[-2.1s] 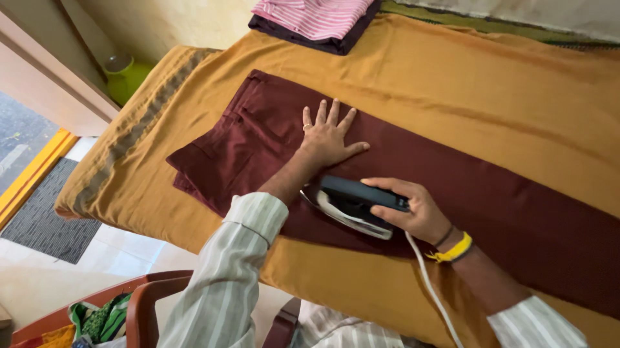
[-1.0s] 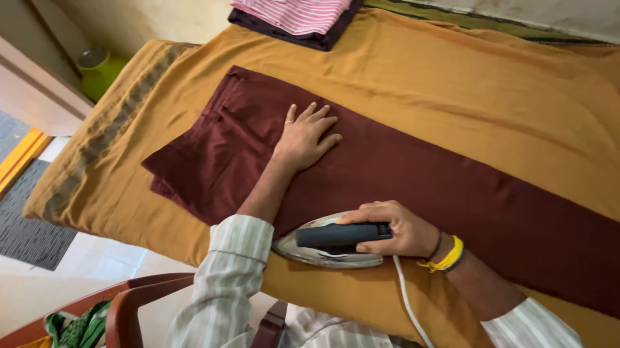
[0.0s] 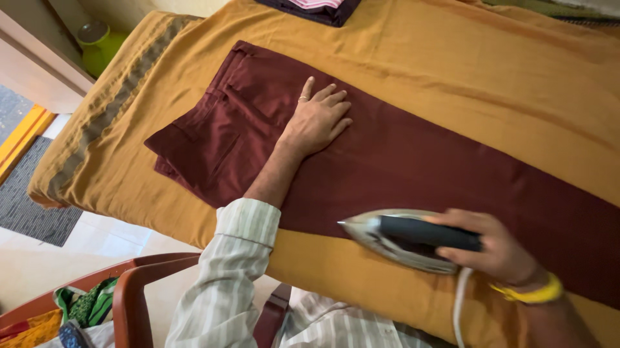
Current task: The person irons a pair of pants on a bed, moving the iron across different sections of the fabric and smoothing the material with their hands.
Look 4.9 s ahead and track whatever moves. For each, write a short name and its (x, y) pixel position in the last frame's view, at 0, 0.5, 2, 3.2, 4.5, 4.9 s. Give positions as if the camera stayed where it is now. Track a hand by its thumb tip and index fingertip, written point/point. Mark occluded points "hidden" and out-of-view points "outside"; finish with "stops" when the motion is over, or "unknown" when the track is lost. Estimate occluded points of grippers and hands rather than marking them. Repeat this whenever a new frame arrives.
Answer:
black and chrome clothes iron with white cord: (412, 239) (383, 244) (389, 181) (481, 210) (576, 239) (582, 278)
left hand: (350, 119)/(348, 104) (319, 209)/(316, 175) (327, 233)/(336, 199) (421, 298)/(421, 243) (516, 317)/(519, 252) (523, 276)/(519, 232)
right hand: (442, 255)/(428, 224) (412, 260)/(398, 228) (383, 215)/(393, 175) (483, 240)/(500, 208) (571, 268)/(604, 239) (570, 310)/(605, 280)

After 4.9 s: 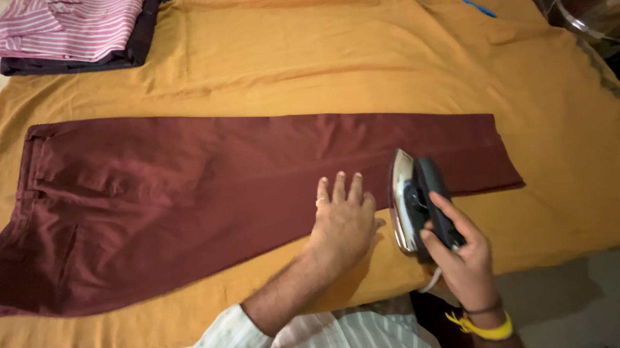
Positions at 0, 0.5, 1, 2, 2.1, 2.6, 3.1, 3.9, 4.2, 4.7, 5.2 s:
black and chrome clothes iron with white cord: (420, 203) (394, 139) (369, 186) (329, 150) (322, 192) (292, 149) (257, 136) (340, 171) (352, 146) (353, 148) (366, 188)
left hand: (384, 224)/(368, 190) (366, 179)/(361, 145) (311, 146)/(298, 115) (267, 138)/(264, 116) (266, 137)/(261, 116) (232, 115)/(212, 90) (219, 114)/(206, 93) (301, 138)/(305, 122) (310, 147)/(312, 132) (375, 154)/(347, 128) (386, 188)/(369, 167)
right hand: (424, 233)/(434, 196) (397, 153)/(401, 119) (385, 204)/(381, 176) (340, 167)/(337, 136) (341, 207)/(334, 179) (303, 163)/(293, 131) (260, 148)/(252, 113) (343, 190)/(346, 156) (347, 161)/(356, 128) (409, 164)/(411, 141) (470, 143)/(481, 121)

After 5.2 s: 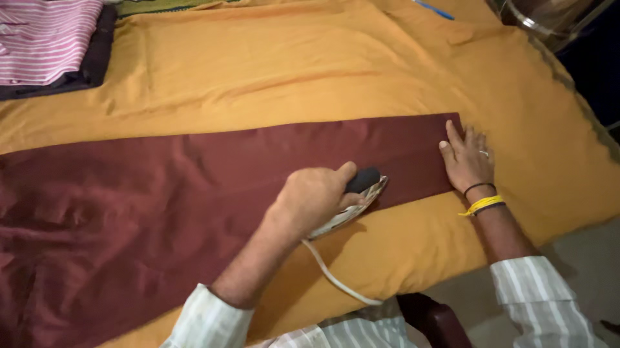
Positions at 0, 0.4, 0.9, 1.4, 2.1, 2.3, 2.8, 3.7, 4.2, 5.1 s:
black and chrome clothes iron with white cord: (341, 200) (385, 155) (397, 167) (420, 156) (434, 163) (436, 167) (459, 160) (455, 177) (449, 166) (467, 169)
left hand: (361, 198)/(343, 178) (420, 145)/(399, 139) (436, 159)/(413, 153) (458, 152)/(437, 145) (471, 156)/(452, 149) (477, 162)/(456, 153) (501, 157)/(479, 146) (498, 177)/(476, 168) (485, 158)/(468, 152) (489, 158)/(461, 145)
right hand: (441, 144)/(450, 122) (445, 143)/(451, 122) (461, 145)/(472, 126) (465, 146)/(470, 128) (474, 151)/(474, 136) (482, 160)/(485, 145) (501, 162)/(515, 138) (503, 159)/(520, 140) (490, 162)/(502, 138) (495, 164)/(499, 143)

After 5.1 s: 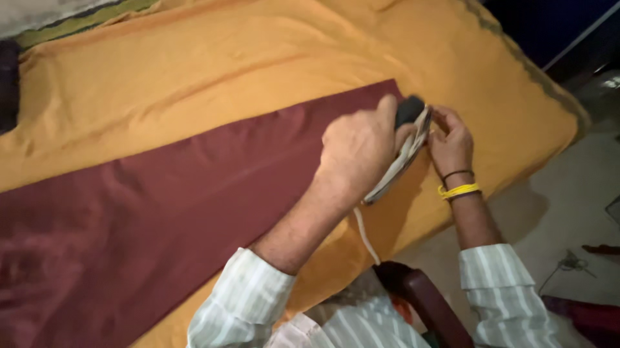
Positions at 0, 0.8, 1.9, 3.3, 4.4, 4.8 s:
black and chrome clothes iron with white cord: (389, 151) (365, 145) (354, 137) (347, 136) (409, 143) (355, 169)
left hand: (407, 136)/(379, 127) (384, 139)/(375, 136) (374, 117)/(357, 111) (331, 101)/(308, 96) (314, 215)/(303, 167) (312, 220)/(289, 161)
right hand: (432, 133)/(431, 111) (408, 138)/(396, 119) (414, 149)/(396, 126) (421, 139)/(415, 123) (437, 144)/(437, 119) (387, 167)/(370, 146)

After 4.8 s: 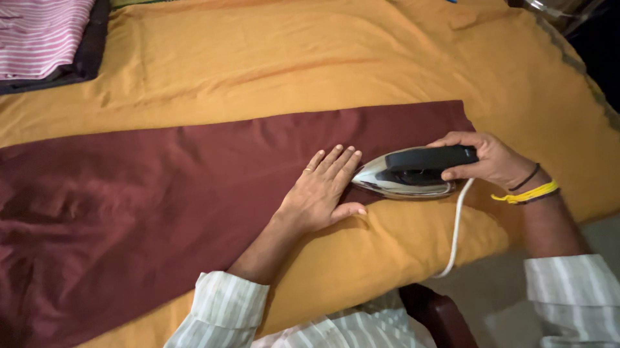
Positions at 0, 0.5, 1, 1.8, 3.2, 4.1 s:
black and chrome clothes iron with white cord: (412, 173) (420, 173) (459, 168) (376, 209) (285, 238) (200, 275)
left hand: (367, 213)/(353, 151) (361, 211)/(349, 153) (353, 239)/(334, 178) (321, 287)/(285, 240) (225, 312)/(188, 300) (102, 340)/(49, 332)
right hand: (447, 176)/(433, 152) (456, 173)/(442, 150) (494, 166)/(485, 148) (408, 208)/(400, 185) (312, 234)/(301, 213) (220, 257)/(215, 230)

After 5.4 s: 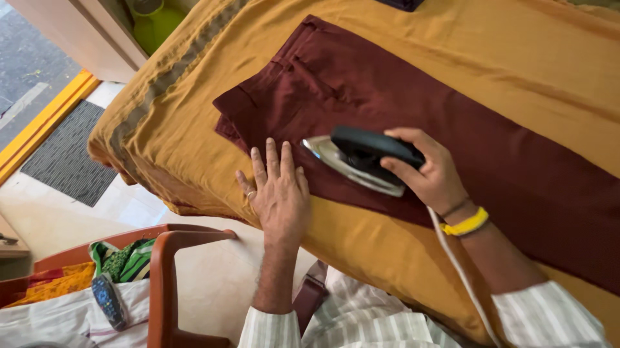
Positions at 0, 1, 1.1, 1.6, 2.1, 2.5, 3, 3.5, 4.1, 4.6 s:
black and chrome clothes iron with white cord: (362, 159) (336, 194) (331, 195) (367, 205) (344, 194) (442, 223) (442, 195) (502, 181) (489, 124) (481, 108)
left hand: (301, 168)/(282, 141) (253, 171)/(258, 142) (251, 172)/(255, 141) (251, 171)/(244, 138) (271, 167)/(250, 138) (282, 170)/(274, 141) (380, 199)/(362, 159) (392, 221)/(420, 192) (464, 268)/(472, 216) (464, 268)/(473, 216)
right hand: (383, 163)/(387, 138) (356, 196)/(351, 167) (351, 198)/(346, 170) (395, 210)/(388, 181) (367, 198)/(360, 169) (470, 231)/(469, 199) (467, 203)/(481, 177) (525, 191)/(547, 176) (509, 125)/(530, 109) (499, 111)/(522, 88)

